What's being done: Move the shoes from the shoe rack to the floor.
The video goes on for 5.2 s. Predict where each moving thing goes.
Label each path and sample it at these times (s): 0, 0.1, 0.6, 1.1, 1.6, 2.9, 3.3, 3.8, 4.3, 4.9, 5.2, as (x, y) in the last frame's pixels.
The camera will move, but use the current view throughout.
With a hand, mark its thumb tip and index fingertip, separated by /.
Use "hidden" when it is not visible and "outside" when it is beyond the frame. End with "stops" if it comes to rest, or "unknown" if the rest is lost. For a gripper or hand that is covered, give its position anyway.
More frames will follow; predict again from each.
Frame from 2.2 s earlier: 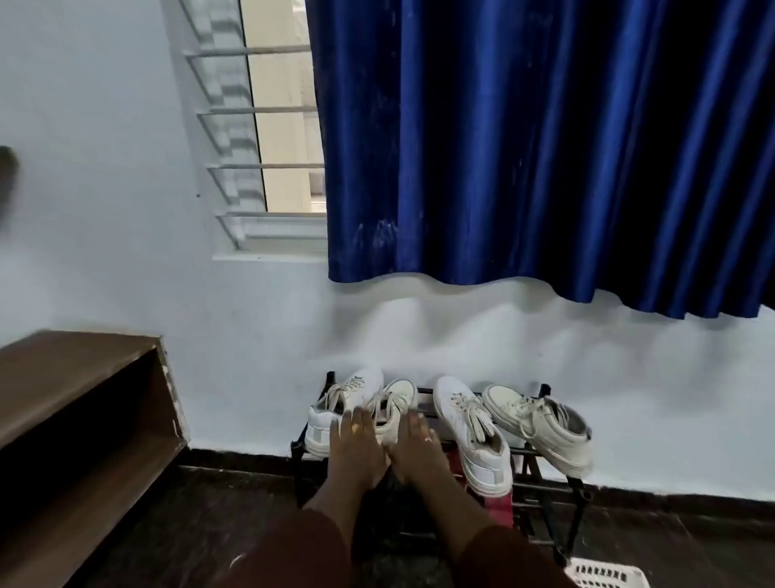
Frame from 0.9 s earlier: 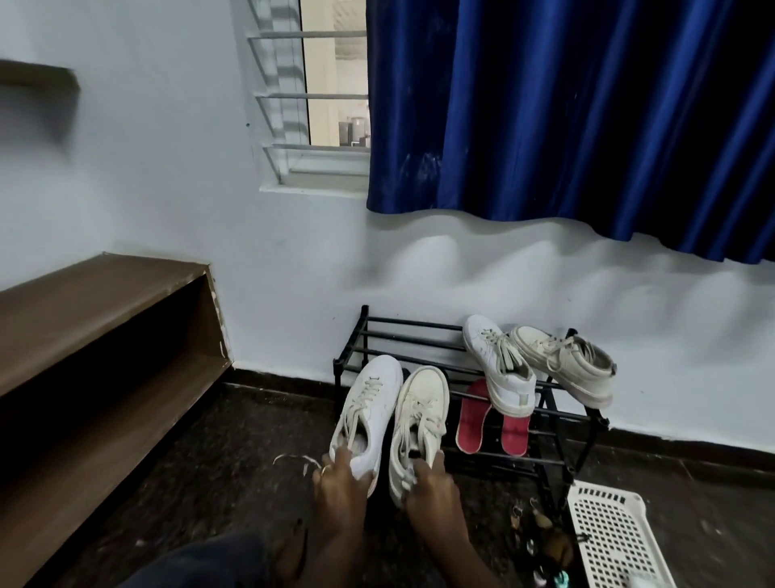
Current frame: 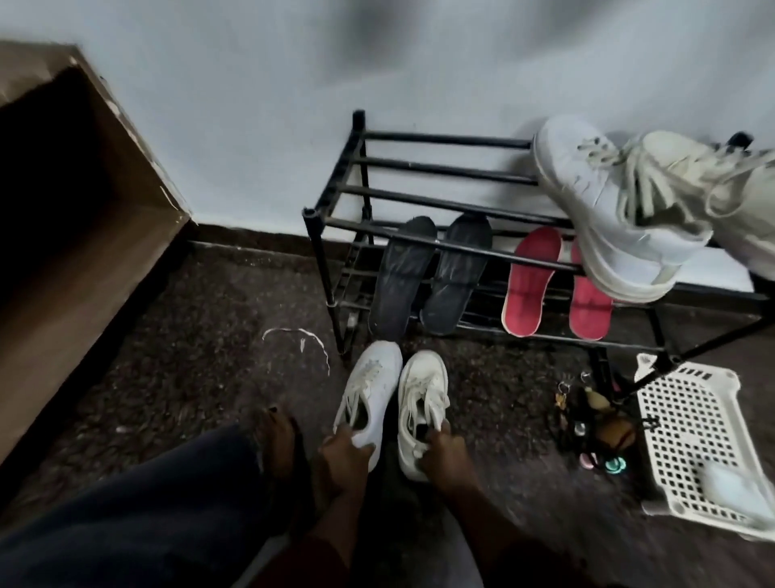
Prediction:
white sneaker: (367, 398) (370, 384) (368, 379) (371, 386) stops
cream sneaker: (421, 406) (421, 398) (414, 384) stops
white sneaker: (612, 206) (612, 206) (612, 206) (612, 206) (617, 191) (525, 562) (483, 452) (476, 390) (481, 379) (482, 406) (482, 406)
cream sneaker: (714, 188) (714, 188) (714, 188) (714, 188) (717, 191) (603, 520) (543, 453) (523, 397) (526, 386) (526, 407) (526, 407)
black insole: (402, 276) (402, 276) (402, 276) (402, 276) (402, 276) (402, 276) (402, 276) (402, 276) (402, 276) (408, 259) (405, 260)
black insole: (455, 273) (455, 273) (455, 273) (455, 273) (455, 273) (455, 273) (455, 273) (455, 273) (455, 273) (464, 255) (457, 257)
left hand: (374, 446)/(350, 433) (376, 429)/(351, 418) (366, 422)/(354, 414) (481, 349)/(470, 327) (694, 266)/(643, 226) outside/(499, 575) (502, 517)/(462, 473) (479, 451)/(453, 425) (486, 440)/(468, 427) (421, 293)/(374, 260) (418, 299)/(375, 268)
right hand: (426, 461)/(421, 449) (419, 444)/(418, 435) (415, 426)/(433, 411) (539, 399)/(532, 405) (757, 242)/outside outside (518, 533)/(545, 522) (516, 449)/(521, 455) (527, 432)/(533, 428) (425, 285)/(476, 271) (442, 293)/(464, 286)

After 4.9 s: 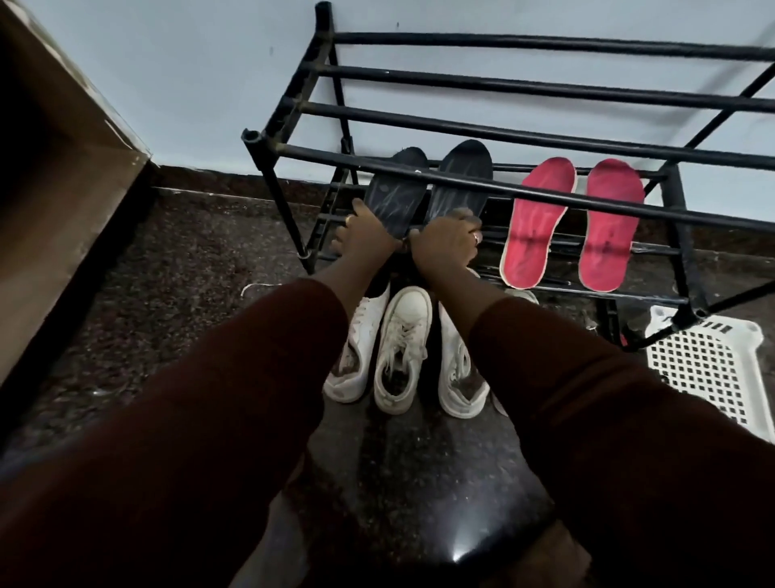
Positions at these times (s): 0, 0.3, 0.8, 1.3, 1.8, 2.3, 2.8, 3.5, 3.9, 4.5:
black insole: (392, 200) (389, 202) (364, 351) (341, 487) (347, 473) (353, 464) stops
black insole: (458, 194) (449, 196) (419, 347) (397, 511) (409, 497) (447, 543) stops
red insole: (535, 222) (535, 222) (535, 222) (535, 222) (535, 222) (535, 222) (551, 208) (541, 221) (541, 334) (511, 499)
red insole: (609, 224) (609, 224) (609, 224) (609, 224) (609, 224) (609, 224) (620, 217) (606, 223) (603, 339) (561, 503)
left hand: (408, 240)/(353, 203) (405, 247)/(354, 212) (404, 414)/(331, 378) (380, 542)/(311, 523) (380, 528)/(314, 501) (443, 410)/(400, 376) (566, 256)/(509, 218) (535, 261)/(498, 220) (540, 391)/(494, 343) (516, 549)/(470, 496)
right hand: (412, 231)/(472, 213) (432, 240)/(458, 232) (401, 425)/(457, 389) (404, 582)/(448, 514) (399, 570)/(451, 509) (481, 433)/(510, 413) (600, 265)/(629, 254) (563, 268)/(634, 245) (541, 402)/(604, 395) (516, 561)/(561, 551)

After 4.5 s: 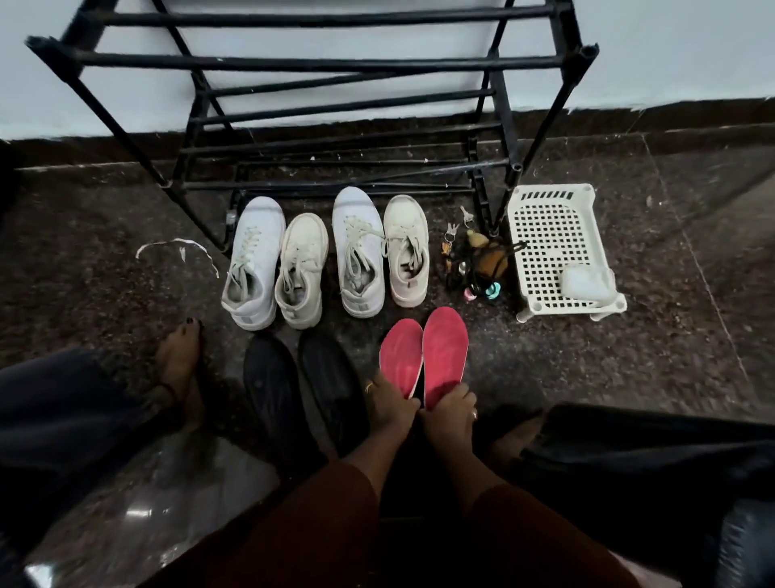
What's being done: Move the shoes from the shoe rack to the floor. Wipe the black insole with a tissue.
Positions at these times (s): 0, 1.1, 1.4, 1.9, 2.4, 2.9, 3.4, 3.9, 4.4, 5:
red insole: (401, 359) (392, 387) stops
red insole: (444, 354) (436, 383) stops
white tissue: hidden hidden (586, 281) (586, 281) (590, 281) (536, 289) (392, 319) (345, 350) (340, 369) (336, 414)
left hand: (417, 401)/(378, 375) (478, 346)/(446, 310) (540, 300)/(524, 277) (560, 284)/(553, 270) (559, 285)/(553, 269) (518, 275)/(515, 286) (390, 328)/(383, 302) (338, 355)/(338, 339) (328, 362)/(328, 368) (293, 446)/(251, 451)
right hand: (416, 408)/(452, 393) (493, 348)/(497, 348) (575, 303)/(572, 299) (619, 278)/(622, 275) (620, 276)/(616, 276) (541, 283)/(543, 280) (405, 330)/(399, 307) (360, 342)/(357, 338) (338, 361)/(339, 360) (341, 417)/(336, 406)

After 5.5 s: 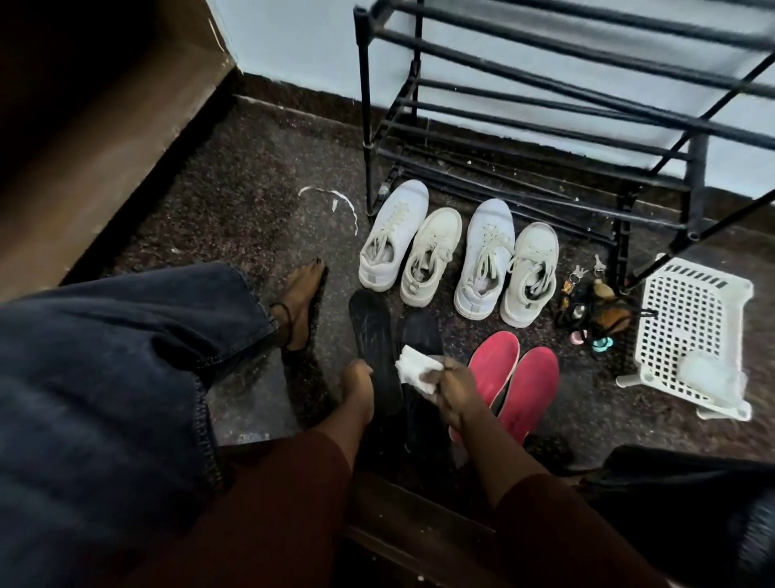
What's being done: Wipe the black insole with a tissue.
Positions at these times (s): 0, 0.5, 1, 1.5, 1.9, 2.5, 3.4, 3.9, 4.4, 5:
black insole: (375, 349) (424, 269) (485, 231) (538, 175) (516, 161) (514, 106) (502, 106) (505, 90) (521, 103) (507, 102)
white tissue: (418, 369) (430, 303) (462, 256) (523, 171) (495, 220) (537, 63) (456, 160) (457, 134) (475, 91) (478, 101)
left hand: (371, 371)/(371, 374) (406, 302)/(447, 295) (453, 251)/(495, 256) (492, 142)/(571, 182) (462, 131)/(561, 163) (509, 53)/(560, 105) (462, 82)/(525, 111) (470, 65)/(536, 93) (464, 71)/(547, 124) (454, 67)/(546, 111)
right hand: (419, 384)/(419, 362) (449, 312)/(429, 296) (459, 299)/(447, 287) (528, 206)/(513, 211) (518, 252)/(485, 258) (549, 121)/(527, 74) (465, 205)/(434, 188) (460, 175)/(440, 174) (478, 126)/(456, 125) (476, 141)/(456, 140)

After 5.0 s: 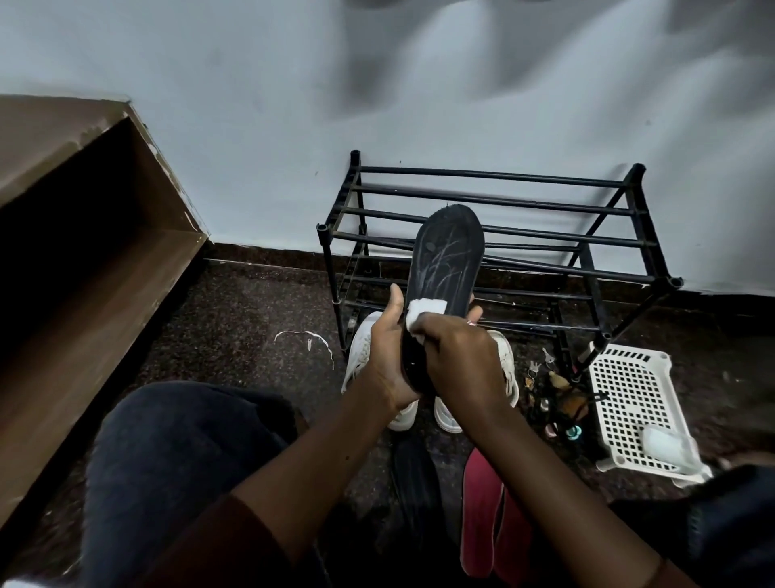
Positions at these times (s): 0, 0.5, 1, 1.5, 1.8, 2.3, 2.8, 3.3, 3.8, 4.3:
black insole: (442, 291) (438, 303) (436, 326) (426, 336) (437, 341) (450, 347) (451, 354) (441, 348) (431, 339) (438, 339)
white tissue: (424, 313) (438, 331) (442, 369) (427, 415) (447, 392) (442, 387) (423, 398) (411, 400) (406, 372) (424, 342)
left hand: (401, 285)/(470, 302) (406, 297)/(466, 312) (412, 319)/(457, 336) (396, 336)/(450, 349) (403, 342)/(451, 356) (413, 352)/(468, 377) (418, 353)/(471, 380) (405, 346)/(463, 373) (388, 337)/(449, 356) (399, 336)/(454, 359)
right hand: (428, 340)/(414, 339) (443, 364)/(430, 363) (442, 406)/(431, 397) (433, 452)/(416, 436) (455, 429)/(440, 414) (448, 418)/(434, 413) (432, 425)/(416, 419) (422, 425)/(403, 421) (415, 396)/(402, 395) (429, 356)/(417, 354)

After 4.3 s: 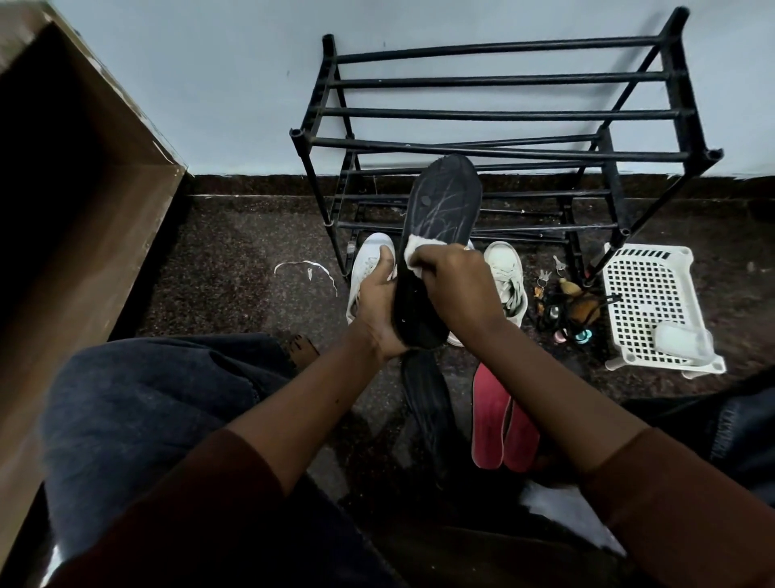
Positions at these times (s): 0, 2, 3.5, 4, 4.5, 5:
black insole: (436, 246) hidden (428, 242) (407, 239) (424, 234) (420, 230)
white tissue: (420, 251) (394, 320) (442, 281) (421, 313) (445, 278) (440, 298)
right hand: (427, 266)/(414, 264) (403, 341)/(389, 336) (449, 301)/(436, 296) (433, 327)/(419, 310) (455, 291)/(444, 267) (445, 308)/(437, 291)

